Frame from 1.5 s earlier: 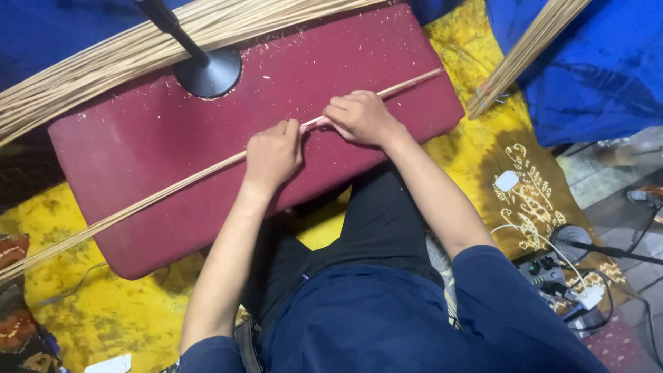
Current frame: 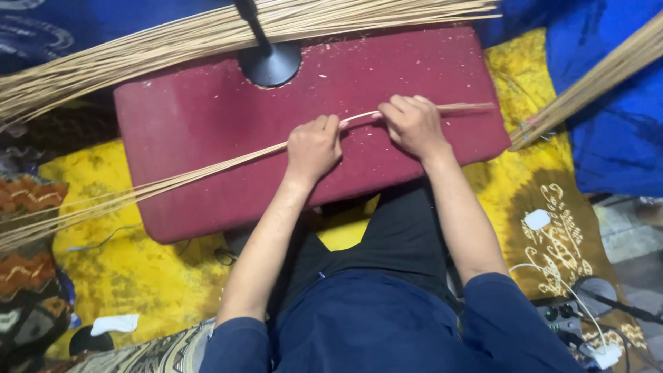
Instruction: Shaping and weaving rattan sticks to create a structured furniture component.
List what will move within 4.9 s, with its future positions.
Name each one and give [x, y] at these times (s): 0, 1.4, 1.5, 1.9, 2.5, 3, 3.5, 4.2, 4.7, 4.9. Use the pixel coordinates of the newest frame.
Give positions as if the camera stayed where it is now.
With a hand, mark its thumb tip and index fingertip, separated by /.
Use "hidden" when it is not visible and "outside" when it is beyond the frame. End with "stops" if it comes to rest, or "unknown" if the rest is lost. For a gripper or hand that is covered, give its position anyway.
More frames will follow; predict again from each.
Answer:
small bundle of rattan sticks: [243, 159] [279, 135] [289, 138] [293, 134] [293, 153] [287, 142] [291, 153] [322, 145] [309, 151] [305, 152]
left hand: [335, 127]/[332, 130] [263, 140]/[248, 148] [270, 142]/[258, 151] [255, 146]/[239, 159] [265, 161]/[247, 166] [258, 157]/[243, 165] [261, 162]/[244, 165] [188, 183]/[168, 186] [155, 196]/[129, 205] [155, 199]/[126, 210]
right hand: [382, 112]/[386, 114] [382, 106]/[401, 115] [373, 117]/[382, 123] [367, 115]/[385, 123] [335, 144]/[354, 141] [312, 133]/[327, 134] [307, 148]/[315, 149] [345, 139]/[359, 135] stops

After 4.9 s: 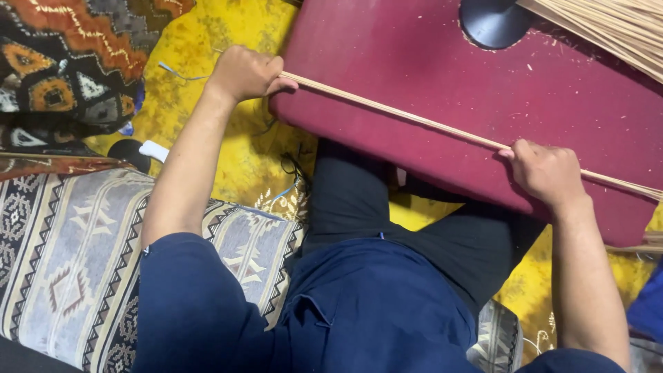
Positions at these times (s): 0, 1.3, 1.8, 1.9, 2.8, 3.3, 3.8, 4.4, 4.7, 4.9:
small bundle of rattan sticks: [471, 138] [412, 115] [414, 117] [415, 118] [434, 133] [447, 141] [441, 130] [446, 143] [440, 137] [463, 135]
left hand: [297, 80]/[265, 71] [166, 11]/outside [212, 19]/[254, 5] [214, 21]/[256, 4] [187, 18]/[199, 38] [158, 22]/[173, 42] [202, 28]/[209, 38] [228, 52]/[235, 46] [233, 48]/[237, 47] [244, 37]/[246, 50]
right hand: [507, 146]/[527, 160] [402, 114]/[422, 123] [391, 108]/[412, 119] [388, 109]/[410, 119] [415, 127]/[434, 130] [536, 175]/[552, 185] [576, 183]/[592, 196] [607, 196]/[615, 209] [638, 202]/[643, 206] [658, 207]/[659, 200]

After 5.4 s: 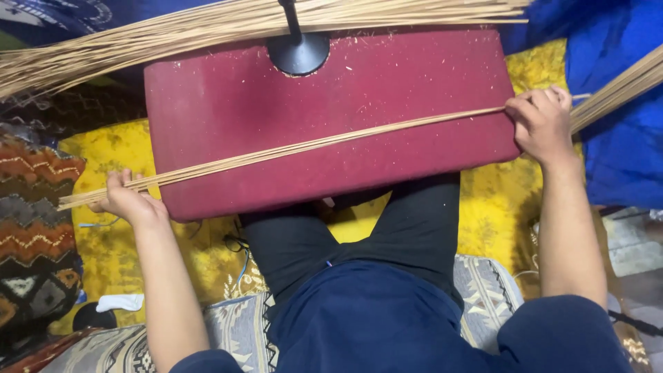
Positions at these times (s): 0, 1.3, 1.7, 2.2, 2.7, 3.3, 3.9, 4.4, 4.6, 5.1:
single rattan strand: hidden hidden hidden hidden hidden hidden [461, 2] [455, 1] [429, 8] [413, 28]
left hand: [114, 177]/[86, 195] [269, 161]/[271, 155] [262, 155]/[268, 152] [270, 163]/[268, 145] [265, 164]/[261, 148] [266, 164]/[262, 149] [265, 164]/[261, 148] [271, 163]/[269, 148] [314, 156]/[315, 140] [328, 149]/[332, 137]
right hand: [518, 112]/[509, 103] [433, 124]/[427, 124] [431, 122]/[424, 123] [411, 114]/[409, 107] [410, 30]/[407, 23] [425, 21]/[425, 15] outside/[450, 3] [449, 4]/outside [419, 27]/[410, 19] [385, 66]/[384, 54]

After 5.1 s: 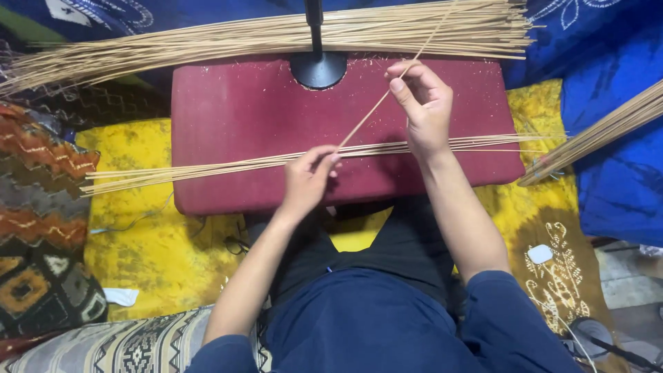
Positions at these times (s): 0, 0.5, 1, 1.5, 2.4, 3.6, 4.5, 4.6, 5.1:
small bundle of rattan sticks: [321, 156] [321, 156] [321, 156] [321, 156] [322, 153] [304, 154] [311, 160] stops
single rattan strand: [420, 54] [454, 78] [430, 131] [396, 119] [407, 139] [324, 147] [327, 152] stops
single rattan strand: hidden hidden hidden hidden hidden hidden [325, 237] [325, 224] [290, 183]
single rattan strand: hidden hidden hidden hidden hidden hidden [329, 222] [325, 211] [292, 177]
left hand: [333, 159]/[337, 149] [236, 154]/[228, 150] [196, 148]/[190, 144] [192, 162]/[194, 158] [121, 170]/[123, 173] [139, 178]/[124, 183] [80, 235]/[83, 224] [78, 230]/[82, 220] [108, 178]/[127, 175]
right hand: [393, 85]/[392, 75] [388, 97]/[398, 93] [379, 136]/[389, 134] [334, 157]/[331, 145] [332, 140]/[328, 140] [326, 149]/[319, 151] [240, 239]/[221, 229] [242, 226]/[222, 216] [246, 180]/[247, 168]

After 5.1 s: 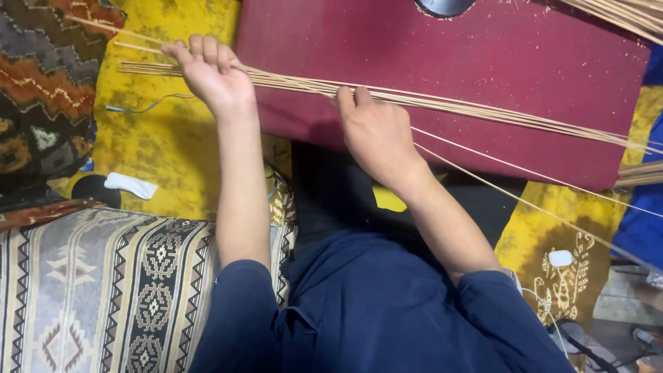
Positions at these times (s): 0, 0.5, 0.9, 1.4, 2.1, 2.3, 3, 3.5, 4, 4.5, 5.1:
single rattan strand: [383, 124] [424, 154] [468, 180] [481, 173] [478, 176] [476, 169] [492, 207] [488, 211] [491, 204] [522, 183] [471, 115]
single rattan strand: [388, 118] [427, 153] [476, 178] [492, 172] [487, 173] [485, 166] [499, 203] [494, 207] [499, 200] [530, 177] [477, 110]
left hand: [162, 49]/[185, 52] [205, 8]/[221, 10] [310, 20]/[326, 26] [432, 94]/[445, 100] [433, 97]/[440, 99] [430, 91]/[438, 93] [416, 65]/[418, 56] [438, 97]/[429, 78] [449, 104]/[436, 96] [363, 65]/[356, 62] [197, 70]/[197, 70]
right hand: [346, 107]/[353, 93] [429, 163]/[434, 159] [465, 179]/[468, 177] [473, 173]/[474, 175] [470, 174]/[470, 180] [465, 162]/[466, 167] [473, 204]/[478, 209] [468, 204]/[470, 215] [470, 196]/[456, 199] [500, 174]/[491, 167] [488, 122]/[487, 115]

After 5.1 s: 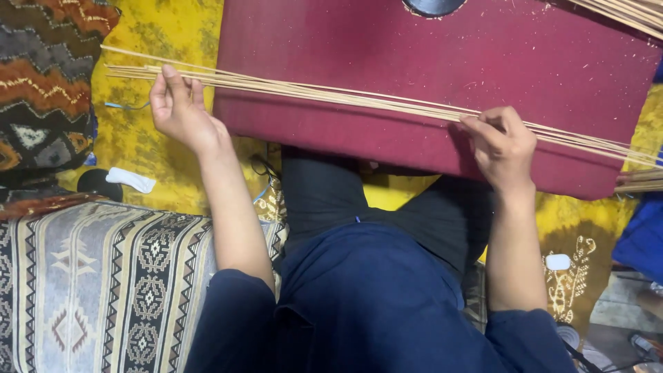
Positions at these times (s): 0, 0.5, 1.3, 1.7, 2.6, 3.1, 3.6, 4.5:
single rattan strand: [445, 117] [441, 116] [339, 23] outside [370, 20] outside outside outside
single rattan strand: [445, 114] [432, 106] [473, 107] stops
left hand: [165, 70]/[167, 70] [207, 73]/[209, 77] [262, 27]/[262, 20] [309, 27]/[309, 14] outside [230, 24]/[214, 7] [259, 39]/[259, 38] outside
right hand: [467, 122]/[466, 116] [445, 104]/[443, 111] [574, 75]/[570, 73] [585, 70]/[626, 28] outside [566, 88]/[573, 63] [539, 64]/outside [582, 38]/outside

